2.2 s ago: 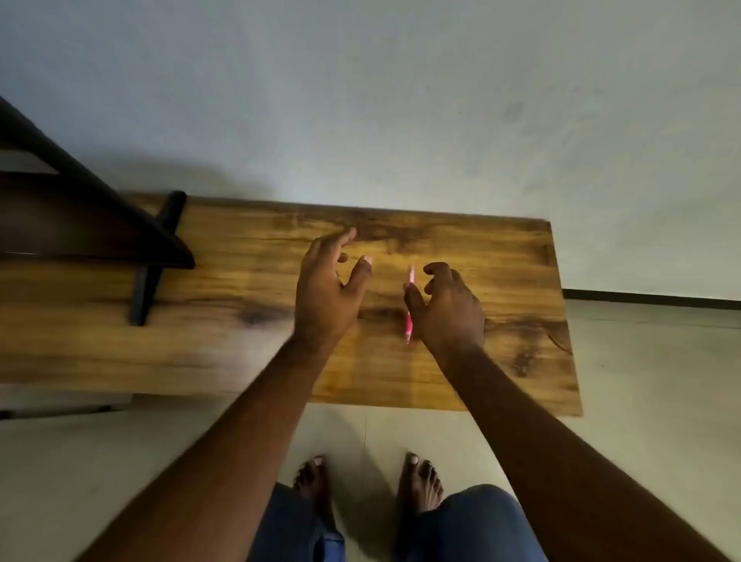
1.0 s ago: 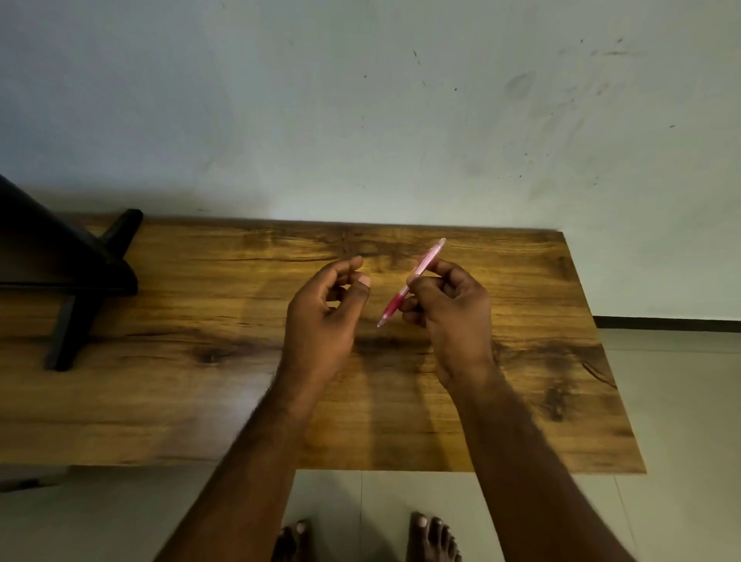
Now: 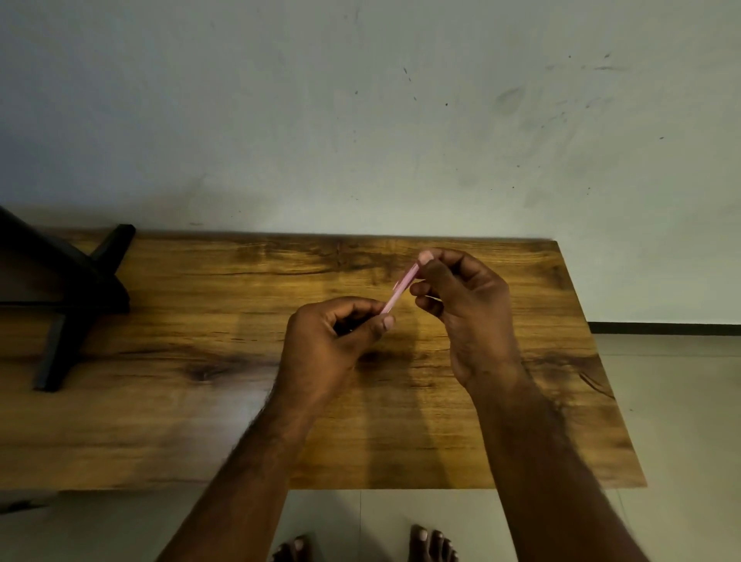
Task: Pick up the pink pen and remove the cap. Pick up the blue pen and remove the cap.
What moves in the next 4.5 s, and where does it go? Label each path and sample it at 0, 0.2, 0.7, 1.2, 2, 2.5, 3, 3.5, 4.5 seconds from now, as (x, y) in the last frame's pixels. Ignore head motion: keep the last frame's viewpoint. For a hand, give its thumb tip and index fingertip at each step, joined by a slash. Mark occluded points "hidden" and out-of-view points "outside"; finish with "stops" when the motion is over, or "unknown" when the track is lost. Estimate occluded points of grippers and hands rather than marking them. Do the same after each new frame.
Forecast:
pink mechanical pencil: (388, 307) (391, 309) (391, 309) (371, 306) (381, 317) (399, 328) (396, 335) (378, 337) (376, 346)
small pink cap: (421, 260) (425, 260) (425, 260) (426, 290) (405, 331) (405, 331) (405, 331) (405, 331) hidden
tiny pencil eraser plug: hidden hidden hidden (384, 254) (385, 265) (413, 276) (424, 270) hidden hidden
left hand: (388, 321)/(388, 304) (389, 324)/(389, 308) (388, 325)/(387, 308) (371, 320)/(372, 312) (387, 331)/(388, 326) (397, 348)/(402, 336) (395, 352)/(399, 343) (388, 345)/(380, 347) (388, 356)/(378, 355)
right hand: (426, 259)/(420, 258) (428, 261)/(421, 261) (431, 261)/(423, 261) (430, 286)/(428, 288) (437, 283)/(434, 286) (420, 274)/(416, 279) (429, 268)/(423, 272) (424, 315)/(435, 328) (377, 334)/(384, 351)

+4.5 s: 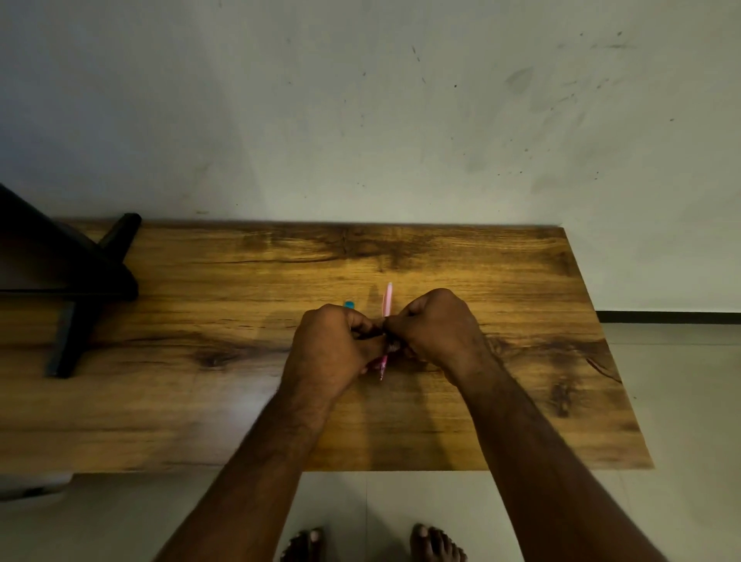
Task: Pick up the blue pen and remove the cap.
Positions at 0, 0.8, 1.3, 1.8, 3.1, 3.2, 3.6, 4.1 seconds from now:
blue pen-like lead tube: (348, 308) (344, 319) (356, 302) (358, 305) (338, 294) (339, 291) (338, 291) (321, 285)
small teal-blue cap: (350, 304) (348, 306) (369, 285) (389, 275) (346, 336) stops
left hand: (396, 341)/(386, 340) (354, 322)/(339, 320) (363, 309)/(354, 301) (369, 311)/(358, 298) (347, 299)/(345, 281) (346, 299)/(347, 279) (344, 299)/(348, 281) (328, 287)/(325, 269)
right hand: (385, 319)/(392, 336) (380, 326)/(399, 335) (382, 277)/(383, 282) (393, 262)/(393, 279) (380, 281)/(364, 279) (376, 288)/(361, 283) (367, 304)/(359, 294) (377, 313)/(372, 296)

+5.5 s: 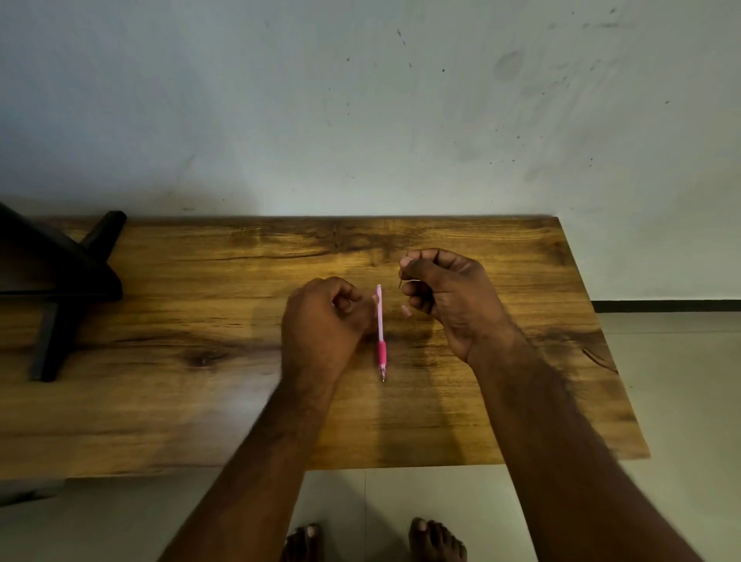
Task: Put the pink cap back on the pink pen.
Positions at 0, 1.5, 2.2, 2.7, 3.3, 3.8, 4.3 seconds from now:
pink mechanical pencil: (381, 334) (380, 281) (377, 280) (377, 279) (379, 282) (388, 284) (388, 286)
tiny pencil eraser plug: hidden (427, 304) (427, 304) (427, 304) (424, 307) (408, 242) (404, 251)
thin pencil lead: (401, 279) (429, 203) (394, 240) hidden hidden hidden hidden
left hand: (373, 298)/(362, 300) (380, 290)/(368, 284) (376, 286)/(366, 281) (377, 287)/(368, 282) (379, 289)/(370, 285) (385, 294)/(376, 289) (385, 295)/(377, 290)
right hand: (401, 265)/(402, 264) (421, 220)/(415, 216) (406, 245)/(397, 239) (439, 283)/(436, 278) (429, 301)/(429, 301) (415, 245)/(415, 236) (412, 256)/(409, 246)

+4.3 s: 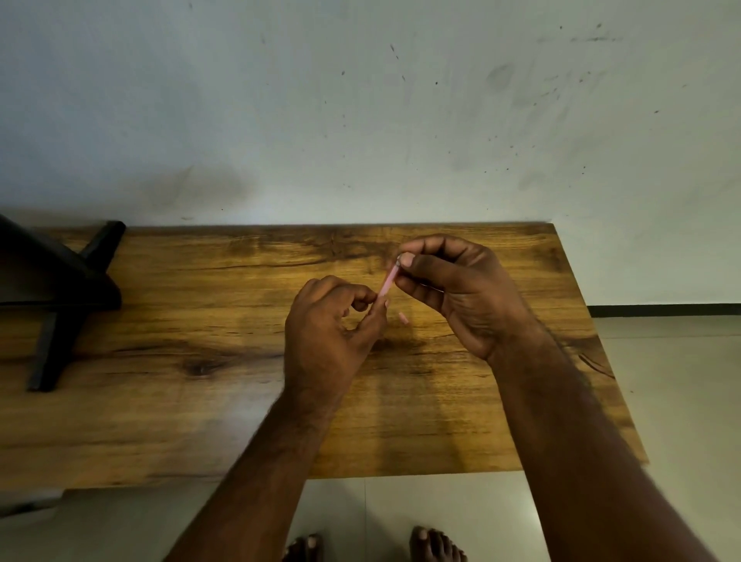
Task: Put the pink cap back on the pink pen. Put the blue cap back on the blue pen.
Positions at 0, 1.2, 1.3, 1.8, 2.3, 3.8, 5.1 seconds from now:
pink mechanical pencil: (383, 294) (376, 292) (376, 292) (381, 294) (386, 298) (416, 272) (396, 318)
small pink cap: (403, 316) hidden hidden (403, 252) (399, 255) (435, 217) (397, 288)
blue pen-like lead tube: (341, 305) (341, 305) (341, 305) (341, 305) (341, 305) (341, 305) (322, 304)
tiny pencil eraser plug: (398, 261) (385, 254) (383, 254) (390, 256) (396, 261) hidden hidden
left hand: (381, 304)/(372, 299) (376, 301)/(371, 299) (376, 299)/(371, 298) (382, 304)/(375, 301) (385, 305)/(376, 303) (327, 273)/(328, 277) (322, 306)/(315, 300)
right hand: (407, 265)/(403, 255) (398, 316)/(391, 300) (401, 313)/(393, 300) (412, 250)/(416, 234) (408, 254)/(418, 240) (430, 236)/(413, 237) (334, 334)/(334, 321)

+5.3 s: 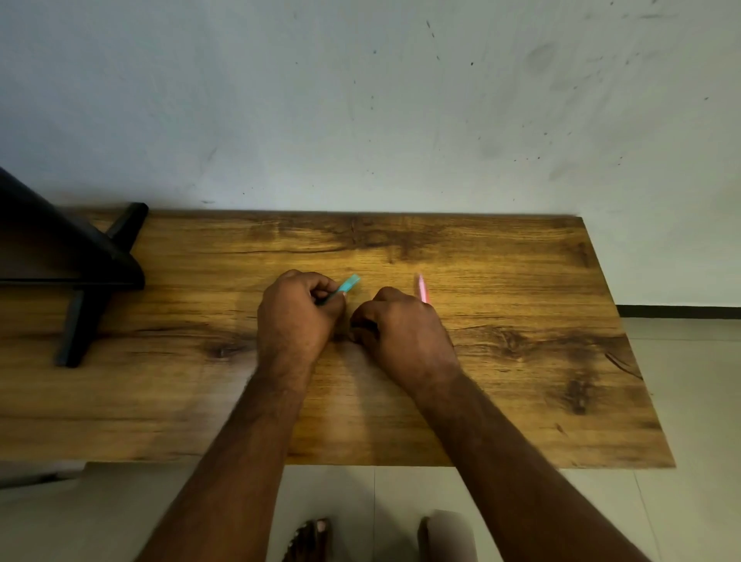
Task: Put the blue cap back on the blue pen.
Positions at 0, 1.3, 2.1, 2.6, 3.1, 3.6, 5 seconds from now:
pink mechanical pencil: (424, 298) (424, 298) (424, 298) (439, 323) (455, 261) (487, 262) (488, 263)
small pink cap: (419, 278) hidden hidden (424, 278) (464, 216) (524, 233) (528, 232)
blue pen-like lead tube: (342, 290) (379, 282) (380, 286) (361, 300) stops
small teal-blue cap: hidden (405, 267) (403, 273) (378, 288) stops
left hand: (342, 291)/(334, 283) (378, 289)/(371, 269) (377, 292)/(372, 276) (361, 302)/(354, 292) (356, 259)/(365, 261) (339, 243)/(390, 260) (330, 238)/(371, 243)
right hand: (351, 321)/(350, 310) (414, 263)/(413, 260) (409, 270)/(408, 262) (420, 296)/(423, 272) (450, 239)/(432, 230) (523, 221)/(496, 243) (525, 223)/(496, 245)

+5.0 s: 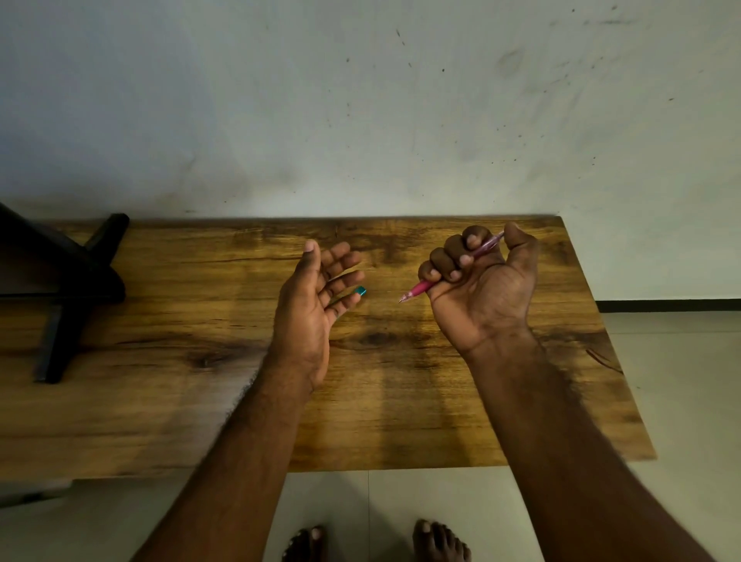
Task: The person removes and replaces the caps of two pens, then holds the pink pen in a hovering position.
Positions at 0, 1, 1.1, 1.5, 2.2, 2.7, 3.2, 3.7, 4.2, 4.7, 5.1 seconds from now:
pink mechanical pencil: (453, 267) (467, 261) (466, 262) (472, 259) (469, 260) (466, 260) (466, 261) (461, 263) stops
small pink cap: (502, 233) (523, 227) (520, 231) (528, 229) (523, 230) (521, 229) (521, 230) (513, 232) (507, 233) (514, 231) (515, 233)
left hand: (308, 244)/(351, 248) (323, 264)/(333, 258) (324, 264)/(336, 258) (324, 265)/(334, 258) (325, 264)/(329, 252) (328, 264)/(331, 250) (329, 264)/(333, 250) stops
right hand: (501, 224)/(473, 247) (521, 218)/(491, 239) (521, 220)/(492, 238) (529, 220)/(496, 238) (522, 221)/(495, 240) (520, 221)/(491, 240) (518, 220)/(492, 240) (511, 223)/(489, 241) stops

